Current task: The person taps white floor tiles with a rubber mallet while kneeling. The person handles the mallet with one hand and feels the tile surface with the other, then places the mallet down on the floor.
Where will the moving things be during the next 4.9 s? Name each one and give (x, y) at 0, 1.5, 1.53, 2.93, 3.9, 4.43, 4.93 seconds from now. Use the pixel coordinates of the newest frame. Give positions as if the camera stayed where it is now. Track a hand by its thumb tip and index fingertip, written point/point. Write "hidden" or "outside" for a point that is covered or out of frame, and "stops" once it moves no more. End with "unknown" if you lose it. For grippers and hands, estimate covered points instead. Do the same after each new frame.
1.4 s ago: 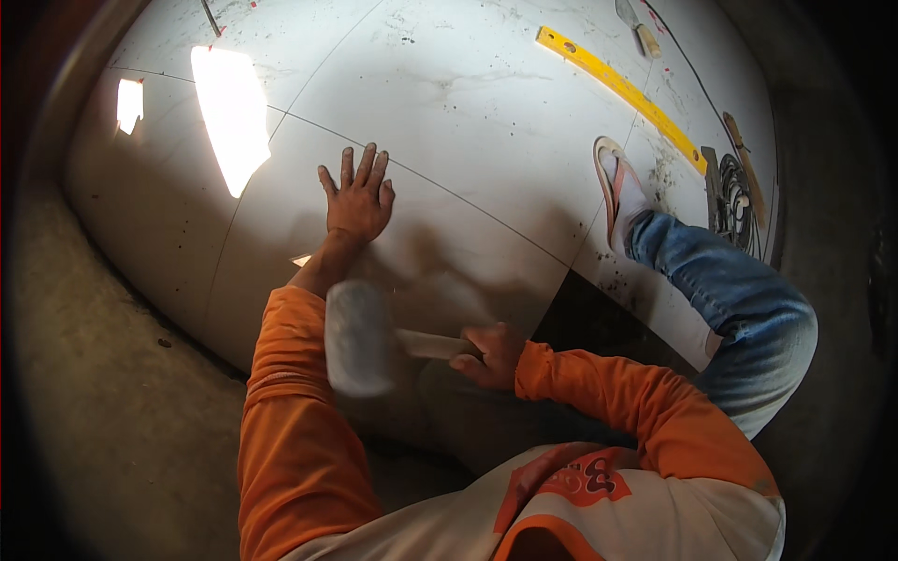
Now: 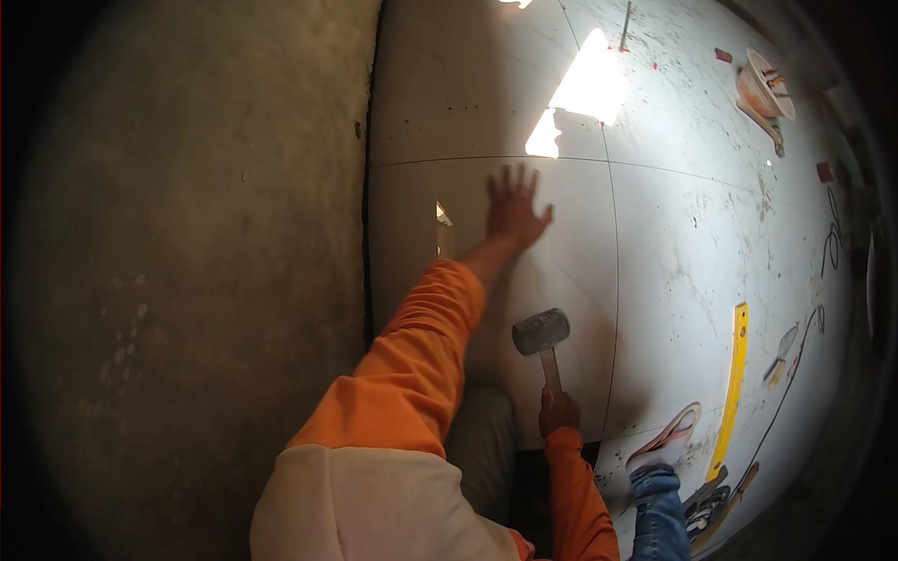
rubber mallet with wooden handle: (543, 341) (505, 335) (503, 338) (482, 370) (472, 336) (502, 310) (516, 260)
left hand: (543, 204)/(526, 169) (432, 185)/(395, 163) (432, 184)/(395, 163) (424, 187)/(392, 162) stops
right hand: (541, 390)/(552, 400) (520, 386)/(536, 388) (520, 387)/(535, 389) (505, 368)/(520, 367) (510, 388)/(528, 386) (519, 391)/(533, 391) (534, 331)/(543, 343)

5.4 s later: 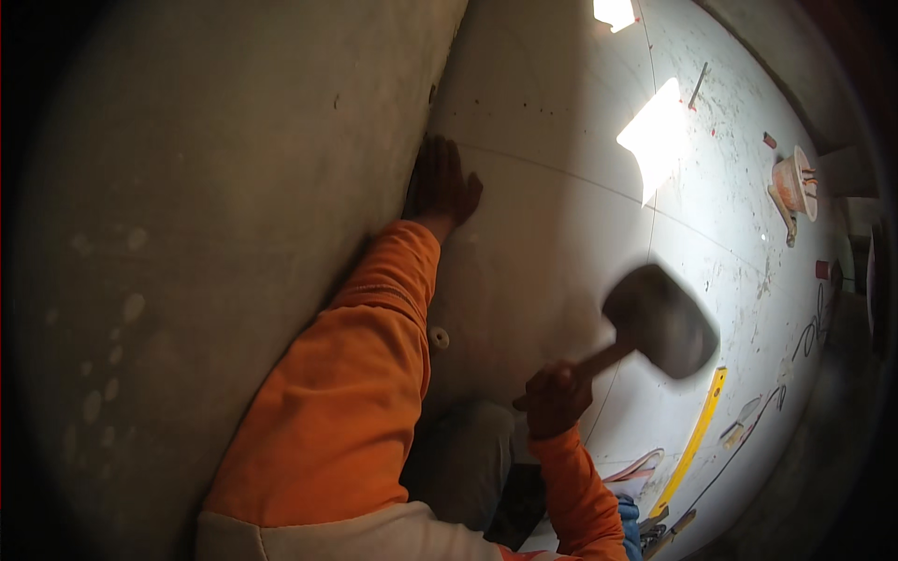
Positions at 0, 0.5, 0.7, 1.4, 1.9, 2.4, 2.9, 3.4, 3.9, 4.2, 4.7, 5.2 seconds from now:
rubber mallet with wooden handle: (647, 328) (532, 307) (497, 319) (465, 445) (501, 298) (452, 419) (508, 266) (481, 343) (569, 301) (488, 346) (501, 326) (496, 308)
left hand: (474, 177)/(449, 141) (472, 176)/(449, 140) (470, 175)/(451, 140) (469, 173)/(455, 138) (471, 172)/(456, 136) (472, 173)/(455, 136) (474, 174)/(457, 137) (474, 175)/(457, 138) (467, 206)/(444, 169) stops
right hand: (550, 359)/(545, 362) (529, 367)/(538, 372) (534, 366)/(544, 369) (525, 394)/(528, 389) (531, 365)/(541, 370) (529, 363)/(537, 359) (536, 351)/(539, 345) (535, 357)/(535, 357) (547, 367)/(555, 372) (513, 366)/(531, 367) (532, 362)/(543, 370) (519, 368)/(537, 375)

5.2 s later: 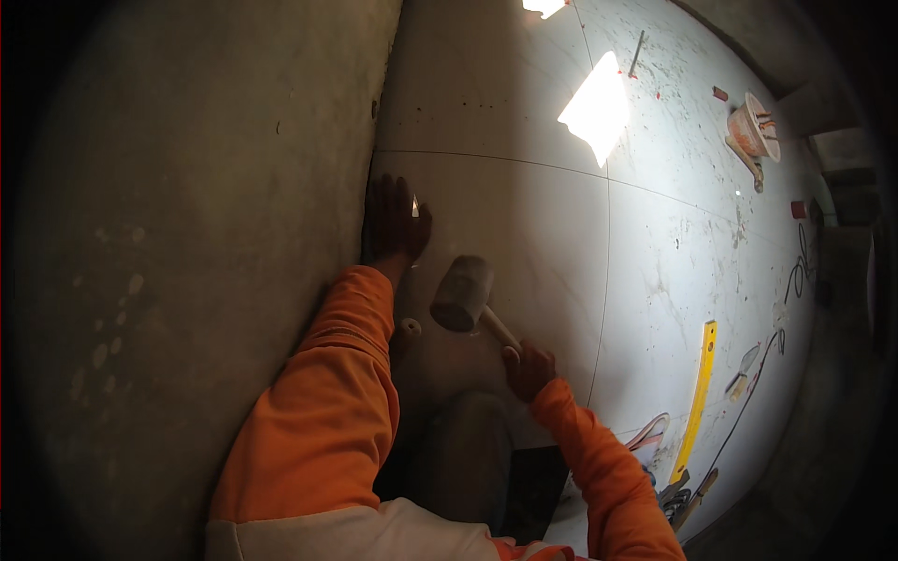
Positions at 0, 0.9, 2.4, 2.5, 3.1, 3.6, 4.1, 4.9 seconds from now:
rubber mallet with wooden handle: (469, 300) (471, 292) (482, 331) (473, 389) (464, 411) (498, 301) (495, 359) (523, 296)
left hand: (423, 206)/(399, 178) (422, 182)/(390, 155) (422, 171)/(388, 150) (419, 172)/(385, 153) unknown
right hand: (500, 353)/(521, 358) (509, 349)/(521, 360) (514, 362)/(524, 372) (497, 393)/(510, 379) (493, 403)/(508, 391) (515, 364)/(519, 388) (499, 403)/(516, 391) (526, 355)/(540, 363)

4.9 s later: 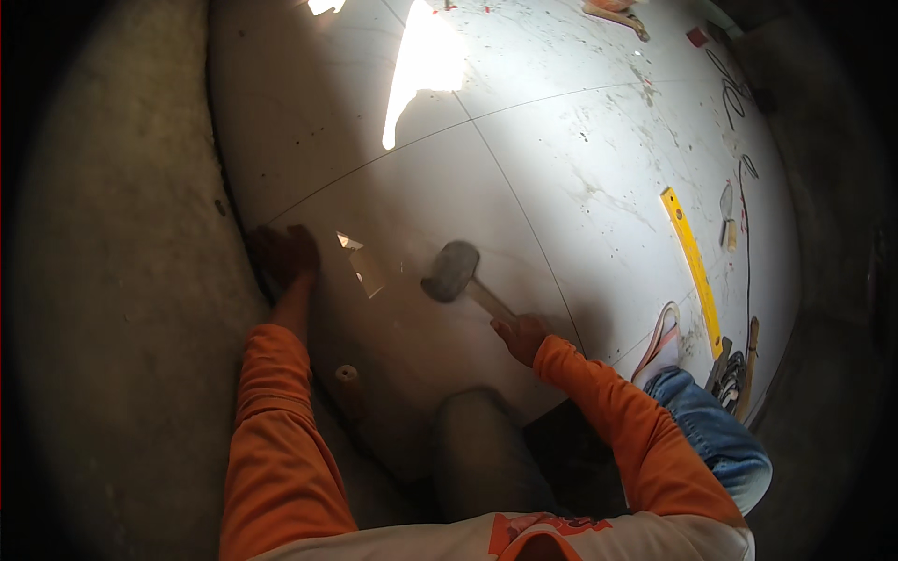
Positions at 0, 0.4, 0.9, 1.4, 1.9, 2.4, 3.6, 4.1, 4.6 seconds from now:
rubber mallet with wooden handle: (457, 278) (474, 267) (476, 263) (467, 444) (439, 307) (512, 247) (469, 342) (574, 400) (667, 314)
left hand: (289, 227)/(258, 227) (330, 222)/(302, 199) (301, 221)/(261, 227) (322, 230)/(287, 208) (316, 227)/(286, 206) (309, 222)/(270, 209) (526, 256)/(516, 218) (558, 333)/(558, 299) (571, 412)/(585, 381)
right hand: (490, 331)/(513, 327) (497, 316)/(518, 320) (500, 315)/(521, 320) (479, 419)/(482, 388) (458, 358)/(474, 329) (520, 299)/(523, 308) (491, 375)/(504, 373) (587, 433)/(590, 438) (649, 351)/(632, 372)

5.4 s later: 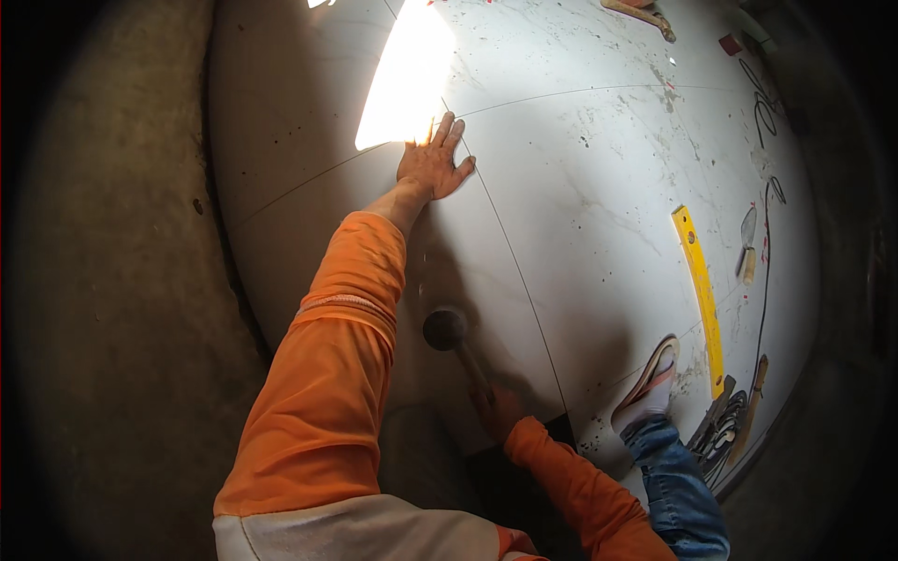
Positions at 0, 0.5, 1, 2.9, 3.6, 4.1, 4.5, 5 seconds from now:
rubber mallet with wooden handle: (449, 335) (457, 310) (438, 296) (381, 290) (468, 320) (458, 314) (401, 241) (401, 259)
left hand: (469, 160)/(456, 123) (469, 170)/(460, 132) (461, 173)/(453, 134) (394, 189)/(384, 151) unknown
right hand: (471, 389)/(484, 397) (472, 389)/(481, 387) (450, 366)/(464, 377) (407, 357)/(425, 353) (427, 333)/(442, 341) (440, 326)/(448, 324) (423, 333)/(435, 344) (419, 346)/(436, 354)

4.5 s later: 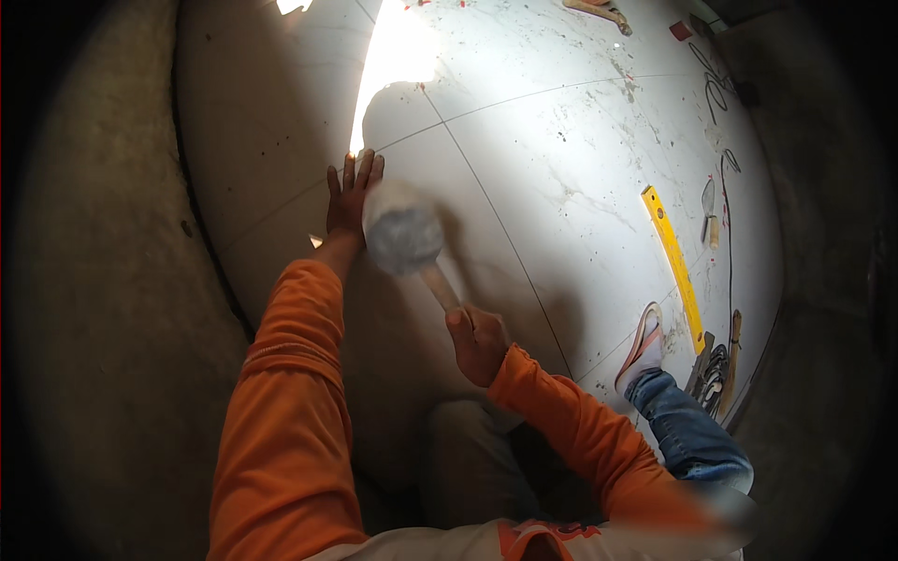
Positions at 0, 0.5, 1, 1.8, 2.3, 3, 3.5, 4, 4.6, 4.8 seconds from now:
rubber mallet with wooden handle: (410, 243) (409, 260) (411, 258) (448, 250) (476, 245) (431, 236) (416, 242) (410, 292) (396, 303) (391, 303)
right hand: (445, 327)/(453, 337) (442, 341)/(453, 346) (450, 345)/(454, 347) (457, 334)/(455, 337) (459, 336)/(465, 343) (453, 295)/(475, 300) (448, 299)/(469, 302) (441, 341)/(465, 341) (428, 364)/(447, 352) (429, 366)/(446, 354)

